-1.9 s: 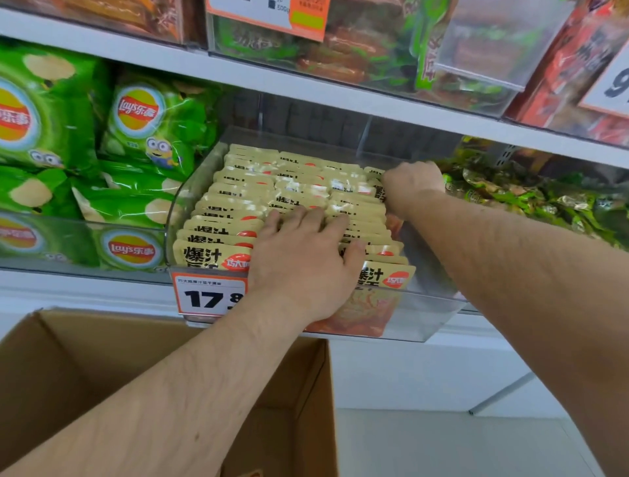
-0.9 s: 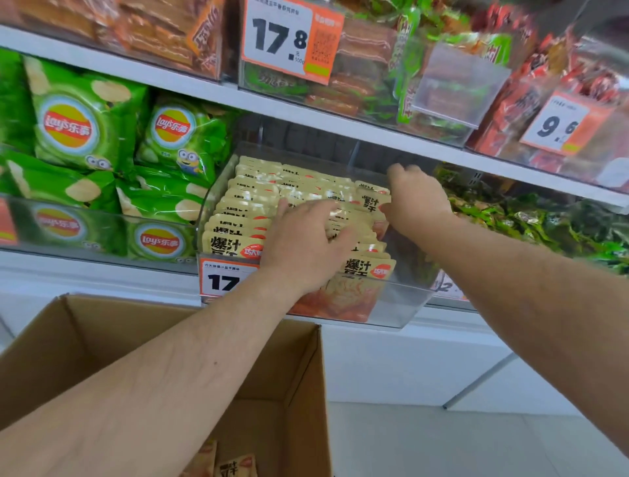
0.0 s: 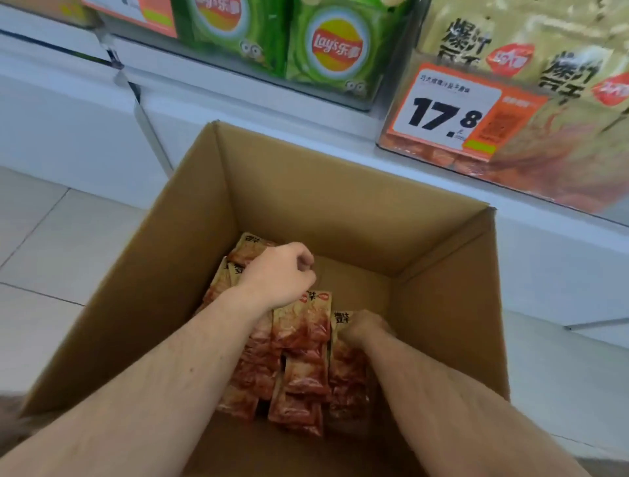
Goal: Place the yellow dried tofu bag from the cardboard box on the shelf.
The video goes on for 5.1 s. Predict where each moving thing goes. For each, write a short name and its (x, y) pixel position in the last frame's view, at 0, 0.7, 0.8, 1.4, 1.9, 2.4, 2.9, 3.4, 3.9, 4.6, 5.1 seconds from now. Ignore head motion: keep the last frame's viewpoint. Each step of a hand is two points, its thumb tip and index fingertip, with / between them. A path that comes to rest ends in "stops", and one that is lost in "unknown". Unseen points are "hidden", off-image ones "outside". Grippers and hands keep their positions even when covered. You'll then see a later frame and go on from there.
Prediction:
yellow dried tofu bag: (347, 344) (320, 271) (297, 272) (298, 287) (298, 286) (367, 277) (450, 268) (542, 289) outside outside outside
yellow dried tofu bag: hidden (342, 357) (342, 357) (347, 348) (363, 332) (434, 285) (529, 295) outside hidden outside outside
left hand: (310, 270)/(314, 264) (313, 265)/(286, 259) (314, 275)/(305, 273) (306, 295)/(302, 283) (303, 292)/(302, 279) (377, 224)/(413, 249) (458, 278)/(459, 228) (557, 297)/(564, 246) outside outside outside
right hand: (340, 332)/(351, 332) (334, 279)/(328, 280) (315, 276)/(305, 279) (339, 354)/(354, 351) (369, 329)/(371, 329) (427, 266)/(421, 270) (469, 279)/(504, 249) (540, 294)/(547, 270) outside outside outside

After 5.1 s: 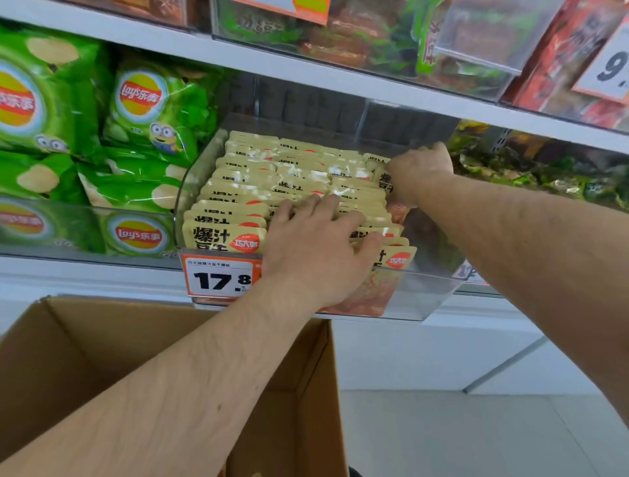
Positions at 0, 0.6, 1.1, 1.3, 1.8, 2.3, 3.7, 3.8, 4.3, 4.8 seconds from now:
yellow dried tofu bag: (393, 195) (382, 183) hidden hidden hidden hidden hidden hidden hidden hidden
yellow dried tofu bag: (394, 196) (383, 185) (392, 189) stops
yellow dried tofu bag: outside outside outside outside outside outside (163, 468) (160, 466) (176, 436) (225, 430)
yellow dried tofu bag: outside outside outside outside outside outside outside outside (229, 439) (209, 455)
left hand: (377, 227)/(365, 210) (377, 227)/(365, 209) (379, 221)/(365, 173) (303, 268)/(304, 229) (161, 422)/(173, 410) (172, 444)/(177, 437) (178, 451)/(176, 437) (175, 451)/(174, 436) (179, 424)/(189, 412) (242, 439)/(241, 397)
right hand: (391, 197)/(398, 177) (404, 197)/(398, 158) (407, 186)/(404, 179) (332, 250)/(334, 253) (227, 470)/(248, 462) outside outside outside (248, 396)/(256, 382) (241, 393)/(250, 388)

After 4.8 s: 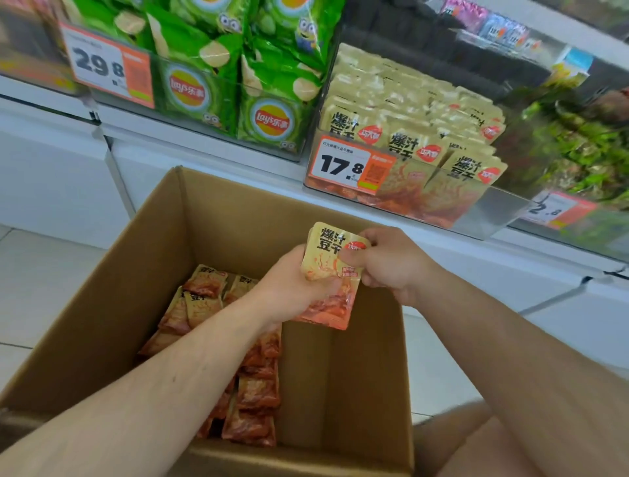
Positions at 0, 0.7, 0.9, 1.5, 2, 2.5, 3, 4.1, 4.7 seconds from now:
yellow dried tofu bag: (327, 275) (393, 284) (407, 277) (588, 160) (539, 131) (490, 130) (483, 125) hidden hidden
yellow dried tofu bag: (333, 274) (394, 284) (407, 277) (586, 162) (537, 133) (488, 133) (480, 129) (494, 135) (494, 135)
left hand: (341, 282)/(337, 258) (391, 302)/(402, 255) (410, 293)/(407, 240) (513, 160)/(509, 120) (472, 175)/(474, 135) (464, 180)/(463, 144) (462, 181)/(461, 145) (392, 203)/(390, 158) (237, 271)/(238, 258)
right hand: (340, 254)/(345, 254) (375, 281)/(381, 258) (394, 289)/(395, 256) (567, 166)/(587, 160) (518, 138)/(555, 113) (470, 148)/(493, 122) (493, 131)/(487, 125) (439, 138)/(431, 141) (264, 311)/(277, 316)

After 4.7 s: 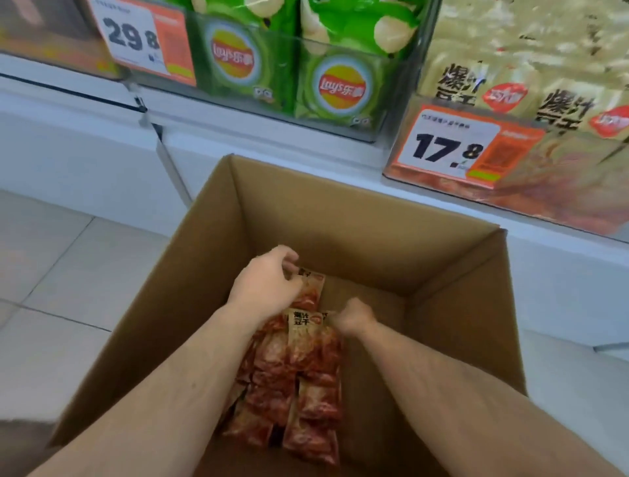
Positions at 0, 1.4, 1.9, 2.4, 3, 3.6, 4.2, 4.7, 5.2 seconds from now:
yellow dried tofu bag: (306, 339) (269, 305) (302, 282) (397, 265) (576, 289) outside outside outside outside
yellow dried tofu bag: (309, 290) (306, 287) (341, 280) (416, 276) outside outside outside outside outside
left hand: (296, 276)/(298, 259) (264, 292)/(263, 281) (301, 268)/(321, 273) (415, 281)/(414, 246) outside (628, 178)/outside (614, 171)/outside (614, 172)/outside (616, 163)/outside
right hand: (326, 315)/(339, 319) (304, 302)/(306, 306) (362, 304)/(355, 302) (434, 308)/(455, 276) outside outside outside outside outside

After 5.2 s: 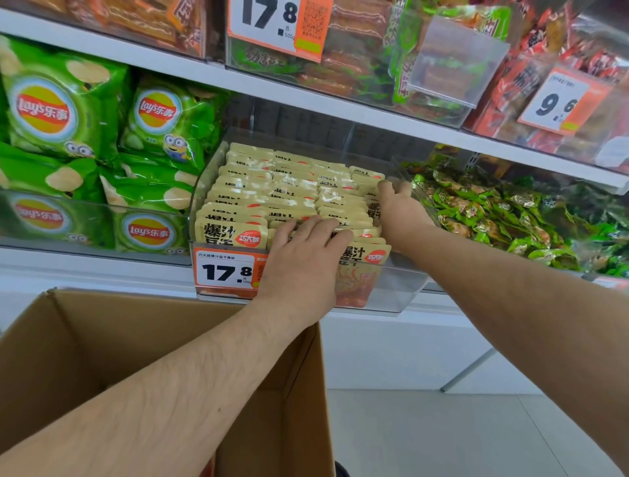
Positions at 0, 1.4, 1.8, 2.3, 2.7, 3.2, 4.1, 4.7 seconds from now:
yellow dried tofu bag: hidden outside (192, 469) (174, 424) (79, 455) (89, 450) (220, 422) (304, 400)
yellow dried tofu bag: hidden (159, 436) (159, 436) (159, 436) (154, 434) (180, 436) (239, 404) (310, 381)
left hand: (332, 268)/(354, 217) (136, 391)/(146, 362) (129, 420)/(131, 408) (137, 411)/(126, 412) (88, 444)/(90, 431) (94, 439)/(100, 424) (243, 394)/(243, 364) (318, 383)/(333, 344)
right hand: (394, 224)/(386, 189) (201, 383)/(198, 378) (187, 474)/(201, 471) (180, 428)/(185, 420) (171, 425)/(174, 423) (185, 435)/(195, 438) (239, 412)/(260, 409) (307, 410)/(304, 349)

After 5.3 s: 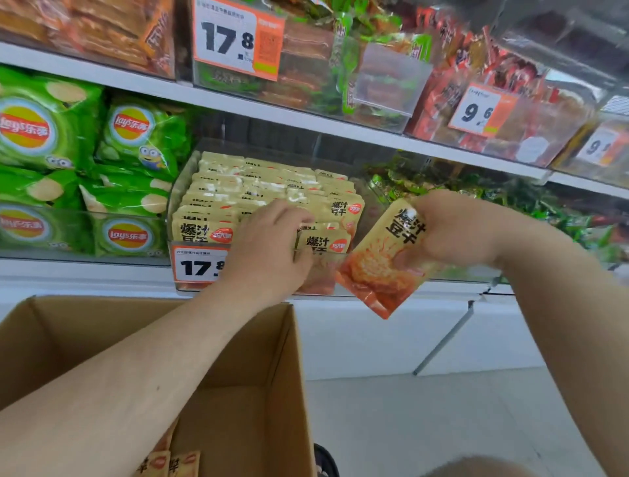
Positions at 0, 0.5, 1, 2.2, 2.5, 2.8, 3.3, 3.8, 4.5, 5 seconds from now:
yellow dried tofu bag: (384, 259) (370, 203) (346, 221) hidden hidden hidden hidden hidden hidden hidden
yellow dried tofu bag: (386, 259) (372, 204) (349, 222) (335, 223) (329, 223) hidden hidden hidden hidden hidden
yellow dried tofu bag: hidden hidden hidden hidden (76, 423) (76, 423) (107, 411) (28, 389) (15, 375) (13, 369)
yellow dried tofu bag: hidden hidden hidden hidden hidden hidden hidden (28, 459) (91, 438) (129, 400)
left hand: (311, 243)/(316, 212) (304, 257)/(317, 218) (297, 262)/(308, 227) (275, 283)/(285, 242) (139, 345)/(154, 306) (43, 373)/(65, 344) (46, 397)/(59, 375) (64, 375)/(54, 381) (37, 369)/(26, 358) (34, 365)/(36, 350)
right hand: (395, 268)/(404, 252) (367, 206)/(378, 187) (345, 234)/(349, 212) (324, 224)/(317, 208) (178, 305)/(165, 299) (125, 364)/(113, 363) (84, 428)/(102, 437) (57, 421)/(60, 413) (64, 457)/(90, 454) (138, 418)/(129, 412)

